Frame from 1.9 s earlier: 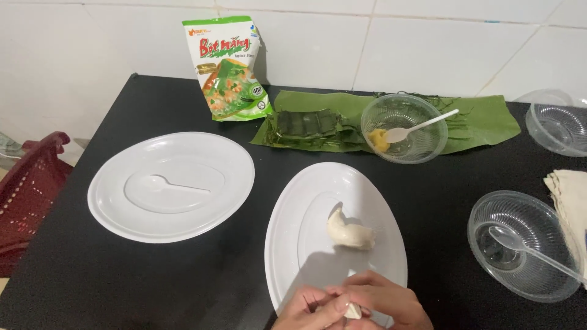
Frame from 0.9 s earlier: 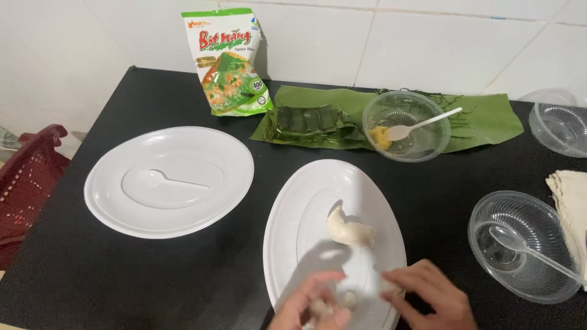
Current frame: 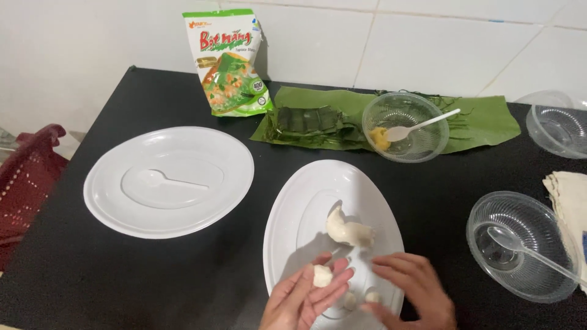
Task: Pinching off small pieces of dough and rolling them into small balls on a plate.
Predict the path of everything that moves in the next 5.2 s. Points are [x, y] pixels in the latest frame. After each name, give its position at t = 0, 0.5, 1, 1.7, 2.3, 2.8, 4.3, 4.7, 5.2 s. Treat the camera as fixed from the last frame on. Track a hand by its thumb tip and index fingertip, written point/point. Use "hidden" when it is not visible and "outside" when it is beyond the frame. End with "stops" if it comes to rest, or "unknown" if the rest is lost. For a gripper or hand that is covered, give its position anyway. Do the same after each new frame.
small white dough ball: [321, 276] [341, 303] [342, 303] [312, 268] [290, 269] [281, 262] [301, 269] [297, 265] [291, 260]
small white dough ball: hidden hidden [363, 311] [398, 266] [348, 279] [338, 274] [379, 280] [382, 278] [385, 275]
left hand: [318, 275]/[336, 265] [347, 296]/[363, 312] [355, 301]/[359, 325] [319, 267]/[330, 256] [285, 249]/[291, 270] [268, 251]/[287, 245] [296, 252]/[305, 235] [263, 248]/[269, 293] [284, 246]/[296, 253]
right hand: [356, 311]/[368, 270] [343, 303]/[330, 290] [359, 309]/[341, 308] [389, 268]/[383, 261] [343, 283]/[345, 277] [339, 277]/[343, 274] [387, 280]/[371, 254] [419, 263]/[380, 262] [393, 267]/[373, 241]

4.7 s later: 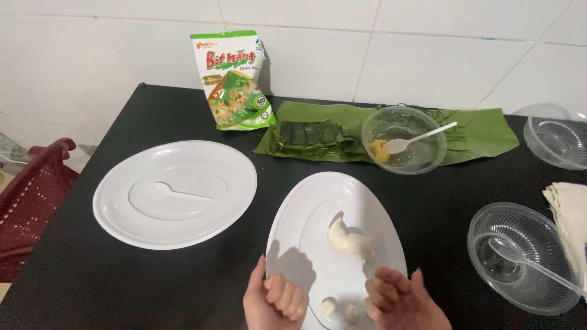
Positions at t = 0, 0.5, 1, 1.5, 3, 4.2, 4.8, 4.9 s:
left hand: [264, 258]/[268, 302] [284, 256]/[295, 262] [288, 260]/[293, 255] [283, 256]/[284, 298] [283, 269]/[289, 287] [291, 257]/[303, 254] [277, 253]/[284, 276] [277, 255]/[277, 288]
right hand: [415, 273]/[378, 271] [390, 277]/[371, 250] [388, 279]/[373, 248] [397, 272]/[379, 286] [422, 267]/[389, 272] [411, 273]/[372, 260] [390, 279]/[369, 277] [403, 273]/[376, 277]

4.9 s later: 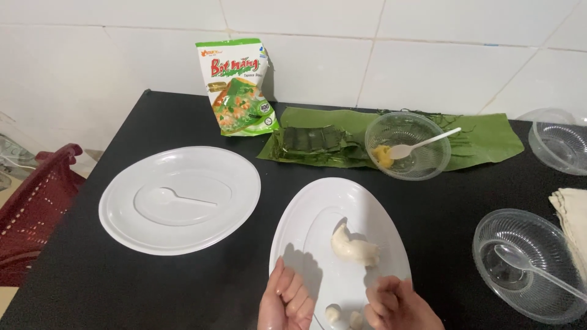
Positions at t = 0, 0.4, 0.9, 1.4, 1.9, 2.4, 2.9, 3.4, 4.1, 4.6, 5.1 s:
small white dough ball: [303, 277] [305, 278] [297, 269] [311, 292] [325, 315] outside hidden hidden hidden hidden hidden
small white dough ball: hidden [390, 292] [402, 285] [403, 309] [405, 329] outside outside [359, 322] outside outside outside
left hand: [280, 262]/[280, 295] [305, 266]/[314, 254] [296, 267]/[303, 255] [274, 267]/[271, 310] [273, 268]/[282, 324] [343, 327]/outside outside outside outside outside outside
right hand: [407, 280]/[379, 284] [396, 286]/[376, 260] [405, 286]/[388, 257] [423, 298]/[433, 329] [421, 303]/[413, 323] outside outside/[371, 326] outside/[372, 319] outside/[368, 327] outside outside

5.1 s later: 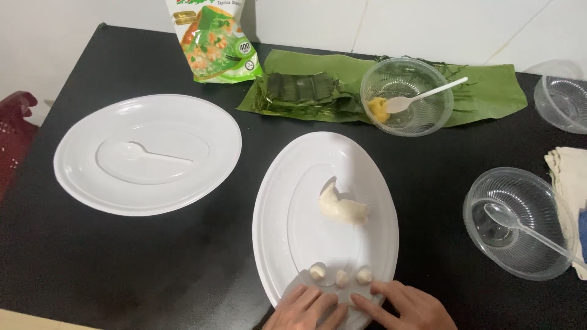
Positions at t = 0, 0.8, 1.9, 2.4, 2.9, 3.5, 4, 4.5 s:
large white dough lump: [342, 208] [344, 207] [364, 233] [363, 225] [362, 223] [346, 228] [336, 225] [335, 219]
torn white dough chunk: hidden hidden hidden hidden hidden hidden [422, 210] [402, 216]
left hand: [339, 310]/[345, 304] [348, 279]/[338, 254] [360, 238]/[369, 228] [345, 231]/[351, 233] [345, 235]/[341, 238] [353, 236]/[350, 236] [376, 232]/[346, 230] [359, 243]/[341, 193]
right hand: [372, 308]/[354, 294] [342, 237]/[361, 200] [339, 250]/[329, 189] [347, 221]/[318, 196] [342, 231]/[336, 184] [351, 214]/[366, 223] [445, 165]/[411, 200] [426, 182]/[405, 206]

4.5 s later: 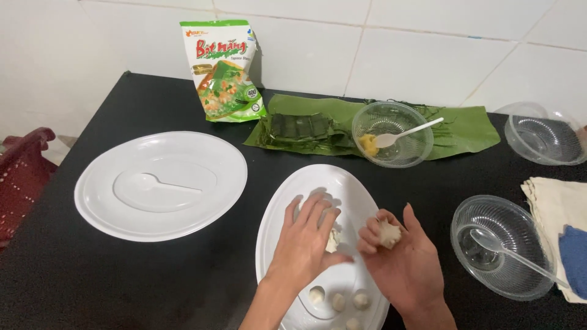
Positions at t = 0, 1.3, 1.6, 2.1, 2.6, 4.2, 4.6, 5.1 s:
large white dough lump: [331, 239] [321, 230] stops
small white dough piece: hidden hidden hidden hidden [322, 238] [332, 287] [287, 267] [291, 263]
left hand: [353, 261]/[335, 215] [310, 218]/[316, 270] [297, 222]/[304, 269] [280, 213]/[293, 250] [322, 232]/[322, 212] [337, 270]/[349, 270] [283, 241]/[281, 267] [276, 238]/[302, 245]
right hand: [406, 204]/[390, 225] [470, 285]/[418, 235] [464, 286]/[406, 248] [458, 281]/[405, 253] [377, 265]/[372, 253] [389, 257]/[395, 285] [368, 262]/[358, 257] [341, 278]/[344, 276]

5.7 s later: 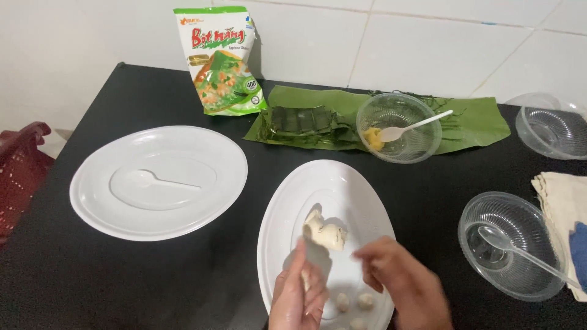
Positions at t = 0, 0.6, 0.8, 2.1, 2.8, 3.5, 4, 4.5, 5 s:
small white dough piece: [305, 278] hidden hidden hidden [288, 284] [310, 282] [326, 280] [327, 281] hidden
small white dough piece: hidden [367, 261] [365, 263] [384, 264] [390, 277] [351, 289] [356, 282] [361, 277] hidden
left hand: [298, 242]/[307, 277] [292, 246]/[288, 287] [292, 248]/[288, 286] [268, 250]/[269, 285] [296, 257]/[298, 283] [330, 262]/[348, 292] [311, 260]/[326, 301] [322, 256]/[336, 301] [300, 249]/[297, 287]
right hand: [369, 263]/[357, 249] [375, 252]/[345, 242] [370, 265]/[361, 246] [395, 259]/[376, 240] [397, 262]/[379, 281] [349, 293]/[336, 265] [358, 282]/[346, 274] [370, 271]/[351, 267] [413, 244]/[387, 245]

